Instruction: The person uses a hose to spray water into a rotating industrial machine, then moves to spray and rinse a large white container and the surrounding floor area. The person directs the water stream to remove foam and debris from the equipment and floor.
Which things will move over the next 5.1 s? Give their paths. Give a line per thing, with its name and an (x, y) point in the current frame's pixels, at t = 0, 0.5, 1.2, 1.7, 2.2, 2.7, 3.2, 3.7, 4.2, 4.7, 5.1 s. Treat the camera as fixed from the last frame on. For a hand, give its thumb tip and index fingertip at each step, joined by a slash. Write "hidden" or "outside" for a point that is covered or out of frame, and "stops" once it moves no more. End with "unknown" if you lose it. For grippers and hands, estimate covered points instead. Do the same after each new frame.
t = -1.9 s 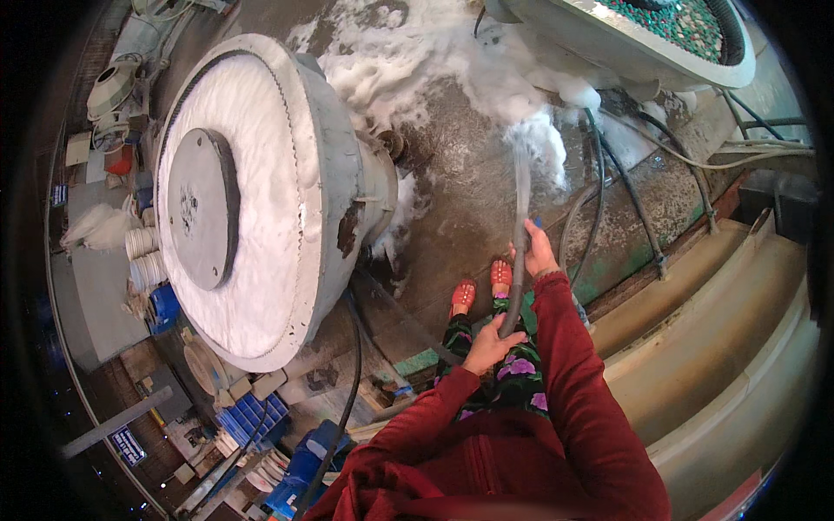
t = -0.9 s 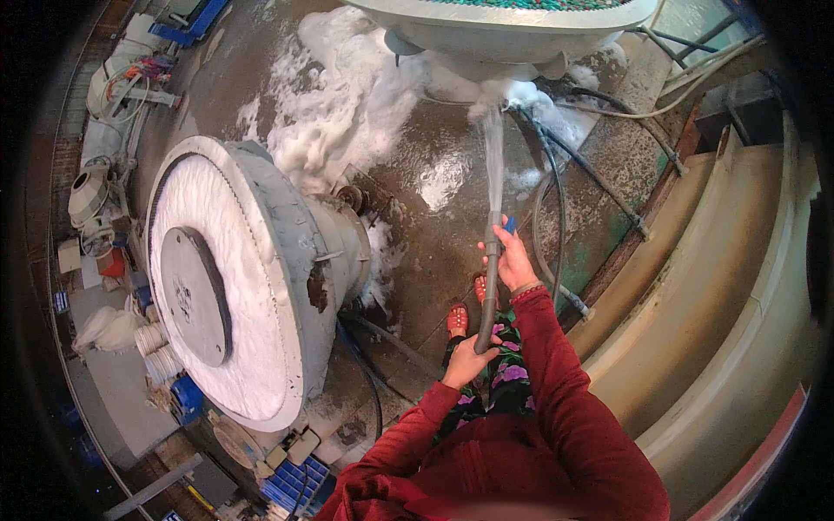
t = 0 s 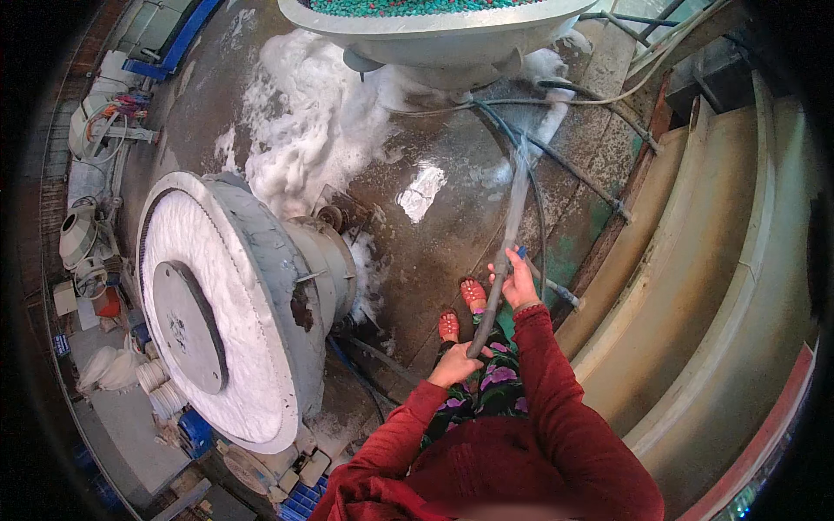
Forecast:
grey water hose with blue valve nozzle: (494, 300) (490, 296) (484, 303) (398, 328) (375, 310) (377, 332) (400, 395) (392, 415) (342, 457) (349, 481) (335, 480)
left hand: (481, 364)/(488, 354) (477, 364)/(485, 353) (474, 368)/(477, 361) (403, 347)/(411, 359) (392, 331)/(401, 329) (396, 345)/(402, 344) (416, 407)/(411, 411) (401, 424)/(400, 425) (358, 463)/(353, 459) (354, 486)/(360, 480) (341, 487)/(344, 479)
right hand: (509, 250)/(511, 247) (507, 244)/(508, 238) (498, 250)/(502, 242) (437, 300)/(438, 292) (537, 352)/(537, 349) (514, 316)/(513, 308) (526, 311)/(528, 306) (501, 318)/(500, 310) (460, 350)/(460, 341) (400, 420)/(397, 406) (401, 429)/(401, 420)

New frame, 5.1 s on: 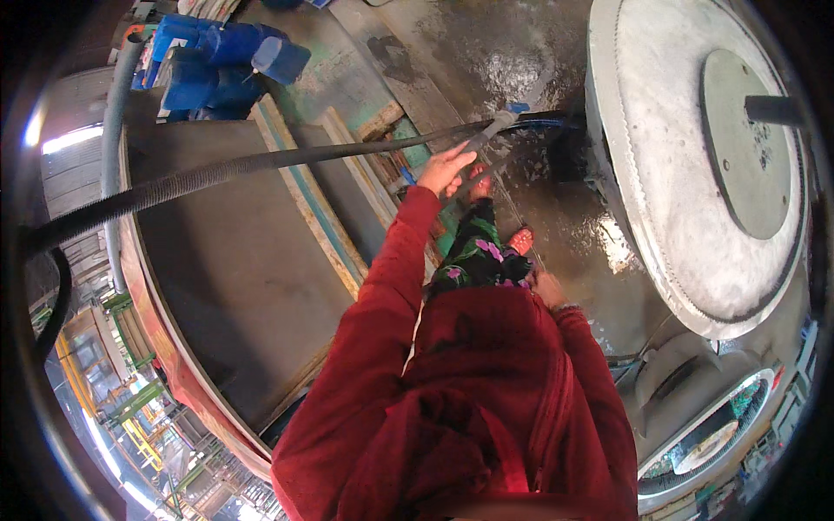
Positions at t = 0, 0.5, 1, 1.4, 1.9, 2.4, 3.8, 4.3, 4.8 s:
grey water hose with blue valve nozzle: (480, 138) (511, 75) outside outside outside outside hidden hidden hidden
left hand: (472, 155)/(467, 144) (505, 89)/(503, 80) outside outside outside outside unknown
right hand: (526, 278)/(532, 276) (469, 230)/(473, 217) (448, 163)/(450, 165) (446, 120)/(446, 124) (458, 29)/(456, 36) outside outside outside outside

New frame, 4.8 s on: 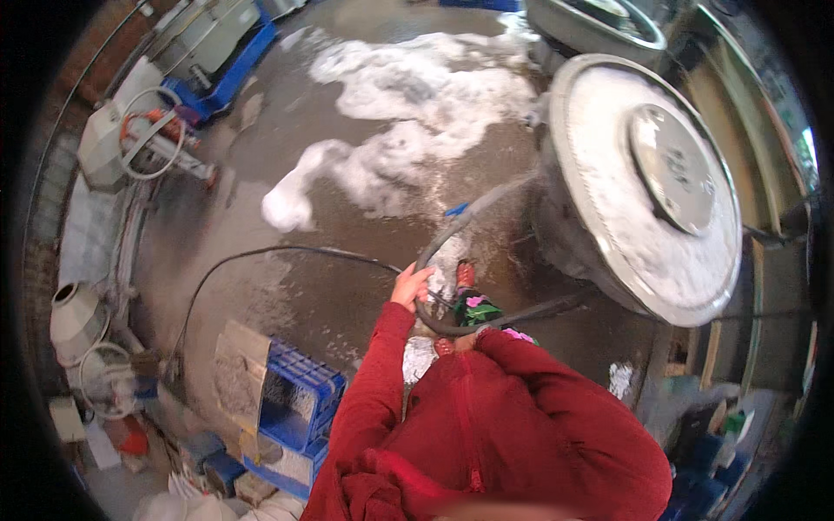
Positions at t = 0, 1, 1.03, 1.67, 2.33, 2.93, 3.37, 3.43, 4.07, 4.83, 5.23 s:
grey water hose with blue valve nozzle: (431, 250) (394, 132) (390, 127) (398, 76) (417, 100) (377, 155) (338, 212) (340, 211) (349, 117) (388, 82) (392, 72)
left hand: (429, 271)/(423, 270) (380, 147)/(382, 147) (377, 141)/(379, 141) (384, 89)/(390, 89) (414, 110)/(409, 113) (381, 160)/(378, 167) (339, 213)/(339, 226) (339, 212)/(339, 225) (350, 119)/(352, 125) (384, 85)/(376, 90) (386, 77)/(382, 84)
right hand: (458, 349)/(458, 351) (434, 268)/(431, 270) (430, 260)/(428, 263) (411, 218)/(411, 223) (420, 213)/(421, 218) (460, 248)/(464, 253) (472, 251)/(476, 254) (464, 248)/(467, 253) (432, 203)/(430, 211) (394, 179)/(393, 185) (404, 153)/(408, 164)

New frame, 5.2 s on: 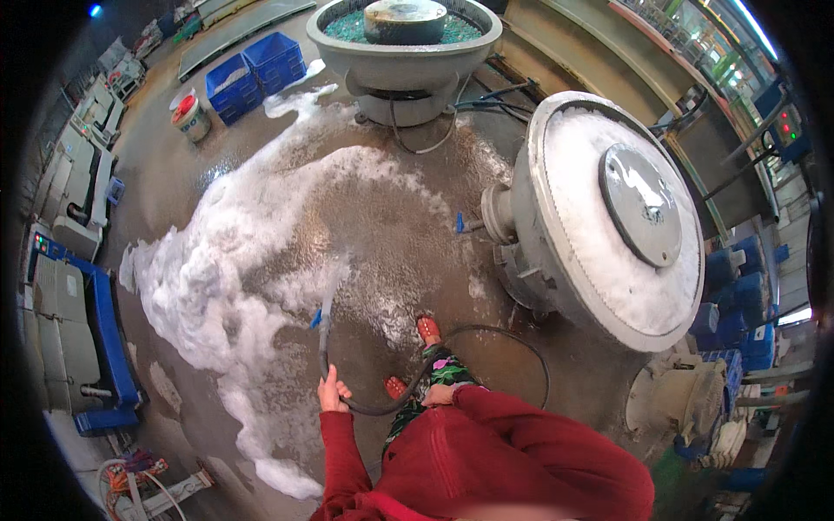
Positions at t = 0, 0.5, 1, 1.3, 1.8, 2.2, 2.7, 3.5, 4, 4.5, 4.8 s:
grey water hose with blue valve nozzle: (323, 349) (344, 333) (342, 317) (348, 338) (346, 342) (349, 354) (347, 368) (286, 364) (281, 376) (286, 373) (288, 361)
left hand: (330, 366)/(330, 373) (351, 349)/(349, 353) (351, 330)/(350, 335) (358, 350)/(355, 353) (358, 358)/(353, 361) (357, 364)/(358, 368) (352, 369)/(362, 375) (296, 352)/(299, 367) (292, 367)/(295, 381) (294, 363)/(298, 380) (293, 357)/(296, 375)
right hand: (419, 404)/(429, 405) (440, 263)/(441, 264) (448, 244)/(460, 228) (459, 236)/(469, 219) (463, 234)/(461, 232) (428, 305)/(427, 296) (462, 341)/(462, 336) (491, 367)/(489, 364) (481, 358)/(481, 358) (485, 361)/(483, 358) (496, 366)/(496, 367)

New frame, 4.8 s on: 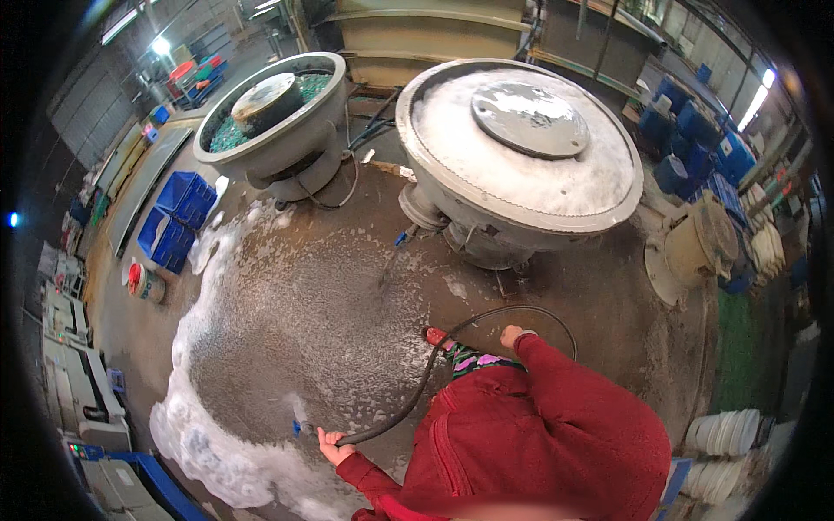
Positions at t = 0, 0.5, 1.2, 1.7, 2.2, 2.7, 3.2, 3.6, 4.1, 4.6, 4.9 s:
grey water hose with blue valve nozzle: (313, 432) (315, 427) (333, 426) (306, 418) (334, 335) (320, 317) (334, 323) (323, 314) (316, 290) (324, 282) (321, 280)
left hand: (315, 427)/(326, 442) (320, 426)/(326, 436) (347, 421)/(346, 420) (331, 415)/(328, 412) (356, 346)/(356, 342) (341, 324)/(339, 321) (355, 327)/(352, 324) (347, 318)/(344, 312) (345, 298)/(340, 290) (354, 284)/(346, 278) (353, 277)/(343, 272)
right hand: (504, 339)/(506, 340) (489, 338)/(486, 338) (479, 322)/(475, 322) (473, 320)/(473, 320) (496, 334)/(492, 335) (460, 320)/(452, 313) (423, 357)/(415, 361) (464, 321)/(458, 321) (478, 303)/(471, 304) (485, 290)/(478, 293) (484, 283)/(477, 286)

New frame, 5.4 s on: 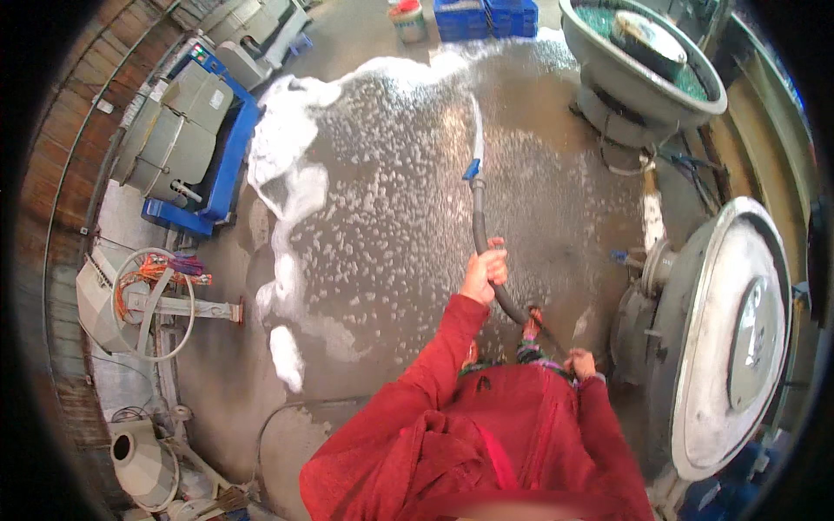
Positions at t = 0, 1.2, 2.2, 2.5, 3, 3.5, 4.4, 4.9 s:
grey water hose with blue valve nozzle: (478, 225) (429, 304) (503, 282) (537, 281) (571, 290) (529, 282) (530, 283) (538, 283)
left hand: (500, 254)/(498, 243) (459, 306)/(453, 301) (513, 299)/(510, 297) (549, 296)/(547, 294) (579, 309)/(577, 306) (536, 295)/(533, 293) (544, 287)/(539, 288) (552, 290)/(548, 288)
right hand: (573, 358)/(568, 352) (572, 345)/(566, 340) (587, 354)/(582, 347) (590, 355)/(585, 348) (595, 358)/(590, 351) (600, 358)/(595, 351) (607, 353)/(602, 347) (607, 355)/(602, 348)

